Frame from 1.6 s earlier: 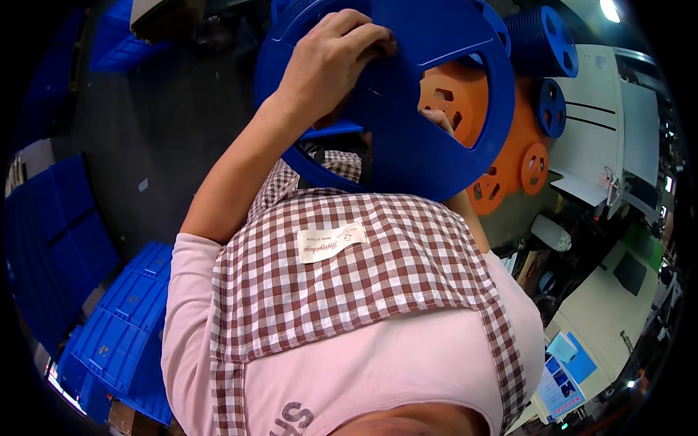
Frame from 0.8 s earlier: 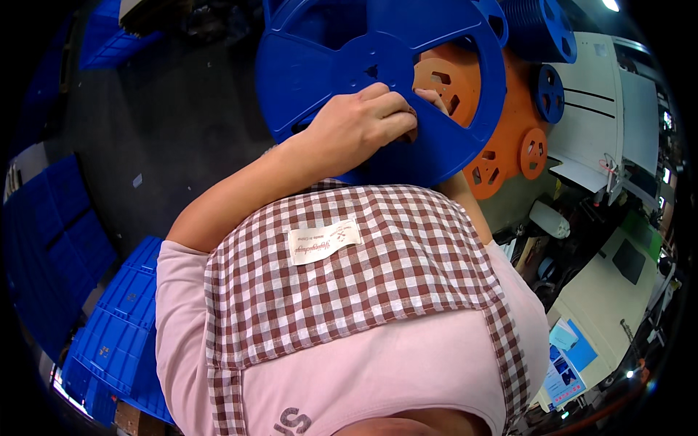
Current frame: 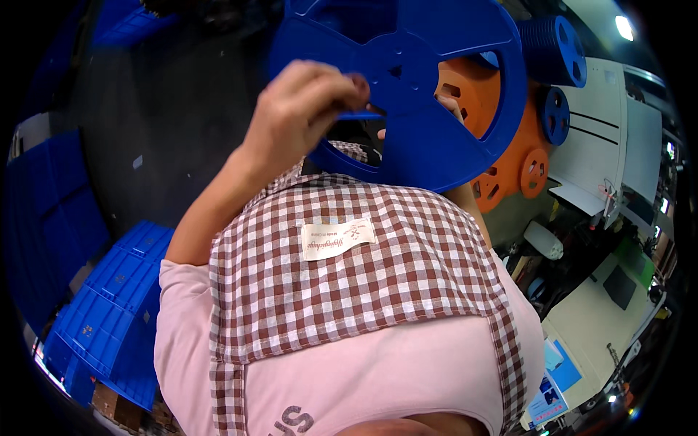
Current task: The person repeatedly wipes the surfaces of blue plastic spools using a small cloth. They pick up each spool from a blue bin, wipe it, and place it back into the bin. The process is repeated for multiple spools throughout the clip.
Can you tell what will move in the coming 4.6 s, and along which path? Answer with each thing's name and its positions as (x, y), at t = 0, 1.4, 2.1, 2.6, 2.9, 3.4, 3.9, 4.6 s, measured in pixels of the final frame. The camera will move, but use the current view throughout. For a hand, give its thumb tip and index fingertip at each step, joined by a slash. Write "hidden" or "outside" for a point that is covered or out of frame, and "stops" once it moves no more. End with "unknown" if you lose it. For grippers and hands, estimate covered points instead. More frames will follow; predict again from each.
small brown cloth: (353, 90) (305, 220) (302, 279) (277, 223) (355, 45) (450, 46) (439, 32) (397, 5)
blue plastic spool: (396, 71) (319, 100) hidden hidden hidden hidden hidden hidden
blue plastic spool: (487, 57) (487, 57) (487, 57) (468, 41) (471, 24) (434, 39) (427, 41) (407, 63)
left hand: (341, 102)/(354, 86) (321, 217)/(311, 206) (314, 268)/(310, 263) (280, 204)/(279, 198) (361, 52)/(369, 26) (439, 49)/(457, 38) (420, 31)/(448, 17) (392, 12)/outside
right hand: (437, 99)/(392, 89) (322, 111)/(321, 112) (416, 75)/(423, 65) (465, 69)/(466, 57) (478, 84)/(436, 71) (459, 91)/(413, 84) (449, 90)/(406, 89) (453, 95)/(408, 93)

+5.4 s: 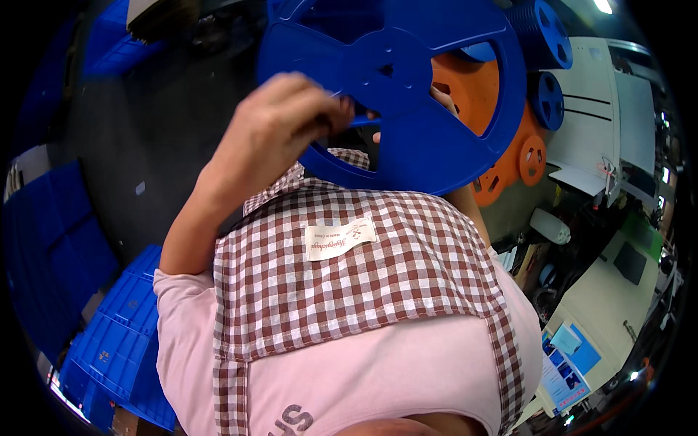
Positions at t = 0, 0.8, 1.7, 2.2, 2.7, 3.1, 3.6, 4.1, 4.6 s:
small brown cloth: (336, 113) (300, 147) (270, 194) (276, 238) (283, 297) (286, 277) (279, 208) (380, 51) (351, 133)
blue plastic spool: (386, 70) (361, 99) (298, 99) (303, 101) (301, 130) hidden hidden hidden hidden
blue plastic spool: (478, 50) (478, 50) (478, 50) (478, 50) (478, 50) (457, 31) (475, 2) (387, 78) (372, 127)
left hand: (325, 120)/(337, 108) (308, 155)/(309, 137) (270, 145)/(280, 151) (263, 212)/(273, 209) (286, 290)/(280, 279) (286, 261)/(287, 253) (282, 194)/(283, 182) (374, 61)/(385, 42) (427, 169)/(442, 162)
right hand: (436, 110)/(385, 90) (425, 97)/(383, 99) (307, 178)/(298, 148) (340, 120)/(336, 118) (307, 159)/(310, 152) (438, 80)/(459, 68) (459, 77)/(444, 65) (420, 126)/(379, 116) (429, 134)/(400, 128)

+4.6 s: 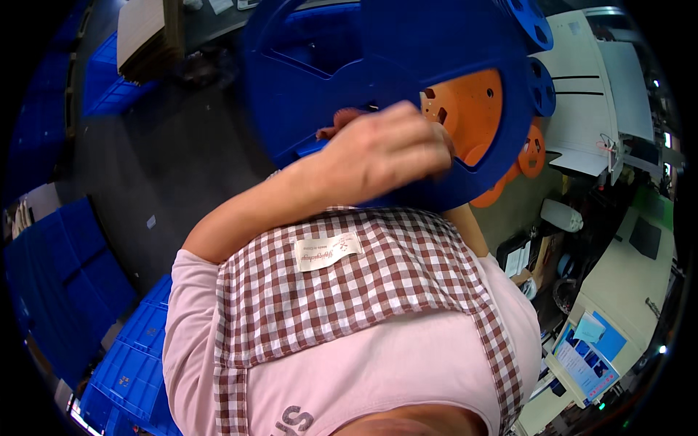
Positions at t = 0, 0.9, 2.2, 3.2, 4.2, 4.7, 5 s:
small brown cloth: (347, 120) (333, 73) (335, 125) (297, 202) (287, 266) (270, 271) (301, 101)
blue plastic spool: (374, 100) (368, 103) (357, 111) (300, 108) hidden hidden hidden
blue plastic spool: (419, 23) (419, 23) (419, 23) (419, 23) (433, 13) (415, 23) (434, 26)
left hand: (426, 150)/(441, 141) (327, 73)/(338, 61) (327, 134)/(338, 124) (298, 159)/(300, 159) (289, 249)/(286, 244) (269, 243)/(272, 237) (308, 105)/(313, 86)
right hand: (424, 117)/(394, 114) (424, 116)/(377, 117) (417, 112)/(374, 120) (325, 180)/(320, 158) (398, 60)/(408, 47) (419, 67)/(421, 51) (443, 83)/(401, 71)

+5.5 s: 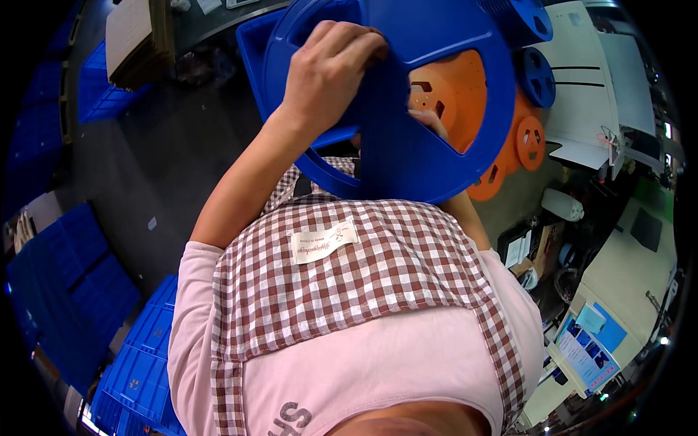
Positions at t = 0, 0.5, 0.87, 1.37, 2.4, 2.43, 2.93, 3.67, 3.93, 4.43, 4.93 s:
small brown cloth: (375, 47) (424, 117) (344, 57) (338, 66) (353, 124) (347, 122) (395, 123) (354, 151) (298, 136) (295, 185) (294, 218)
blue plastic spool: (376, 82) (378, 79) (373, 88) (366, 96) (362, 78) (364, 77) (355, 88) (345, 104) (348, 106) (342, 121) (329, 103)
left hand: (373, 54)/(387, 42) (407, 119)/(427, 109) (340, 61)/(351, 48) (325, 76)/(339, 63) (345, 128)/(356, 120) (335, 129)/(347, 121) (382, 122)/(398, 112) (343, 156)/(352, 148) (299, 144)/(301, 134) (346, 178)/(351, 174) (299, 222)/(296, 212)
right hand: (407, 114)/(370, 106) (415, 107)/(401, 106) (431, 104)/(383, 103) (428, 104)/(375, 106) (408, 106)/(390, 96) (410, 102)/(387, 96) (415, 97)/(388, 96) (399, 113)/(372, 116) (400, 105)/(356, 116) (391, 119)/(359, 136) (356, 101)/(332, 113)

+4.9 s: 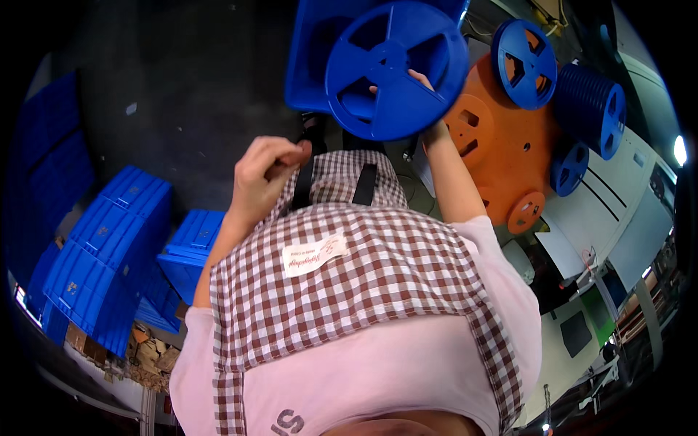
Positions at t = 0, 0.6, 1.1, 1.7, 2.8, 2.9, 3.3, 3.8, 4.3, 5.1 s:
small brown cloth: (292, 156) (269, 193) (286, 192) (421, 51) (488, 63) (457, 37) (513, 73) (440, 131) (435, 127) (379, 132)
blue plastic spool: (387, 62) (320, 66) hidden hidden hidden hidden hidden hidden hidden hidden
blue plastic spool: (529, 63) (529, 63) (522, 77) (563, 93) (490, 104) (498, 113) (508, 114) (490, 103) (479, 103) (424, 101)
left hand: (295, 163)/(298, 151) (274, 206)/(276, 190) (286, 199)/(295, 178) (419, 64)/(441, 52) (478, 59)/(497, 61) (456, 33)/(472, 33) (497, 70)/(525, 72) (426, 124)/(447, 129) (425, 120)/(445, 121) (380, 144)/(390, 140)
right hand: (413, 76)/(382, 73) (347, 79)/(336, 82) (489, 94)/(512, 94) (509, 126)/(480, 101) (473, 132)/(442, 110) (482, 135)/(447, 111) (483, 133)/(452, 109) (485, 131)/(471, 112) (483, 133)/(465, 108) (491, 124)/(466, 101)

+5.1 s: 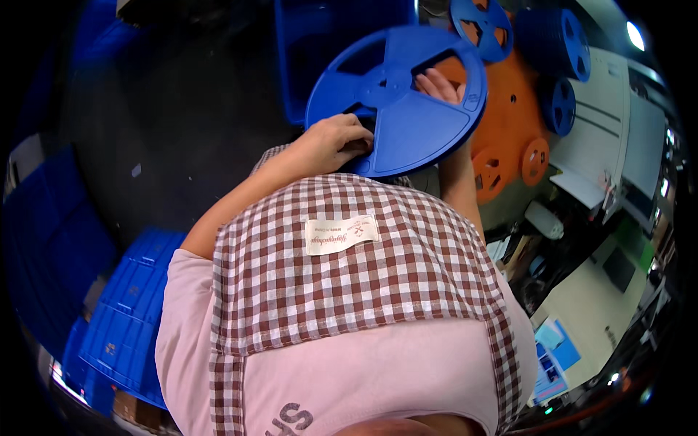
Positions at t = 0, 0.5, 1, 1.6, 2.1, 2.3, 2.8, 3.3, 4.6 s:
small brown cloth: (358, 143) (286, 205) (290, 236) (271, 158) (409, 23) (430, 30) (439, 140) (394, 41) (362, 62)
blue plastic spool: (387, 85) (316, 81) hidden hidden hidden hidden hidden hidden hidden
blue plastic spool: (483, 24) (483, 24) (483, 24) (456, 27) (405, 68) (410, 66) (413, 80) (397, 88) (400, 89)
left hand: (363, 154)/(372, 147) (289, 207)/(293, 198) (297, 232)/(299, 218) (278, 151)/(281, 137) (401, 26)/(416, 12) (420, 38)/(441, 29) (422, 135)/(448, 135) (394, 48)/(409, 38) (356, 71)/(369, 64)
right hand: (462, 90)/(429, 79) (320, 99)/(315, 94) (415, 49)/(421, 39) (465, 46)/(449, 34) (443, 99)/(398, 88) (441, 100)/(404, 89) (448, 120)/(424, 114) (438, 112)/(396, 97) (439, 117)/(394, 108)

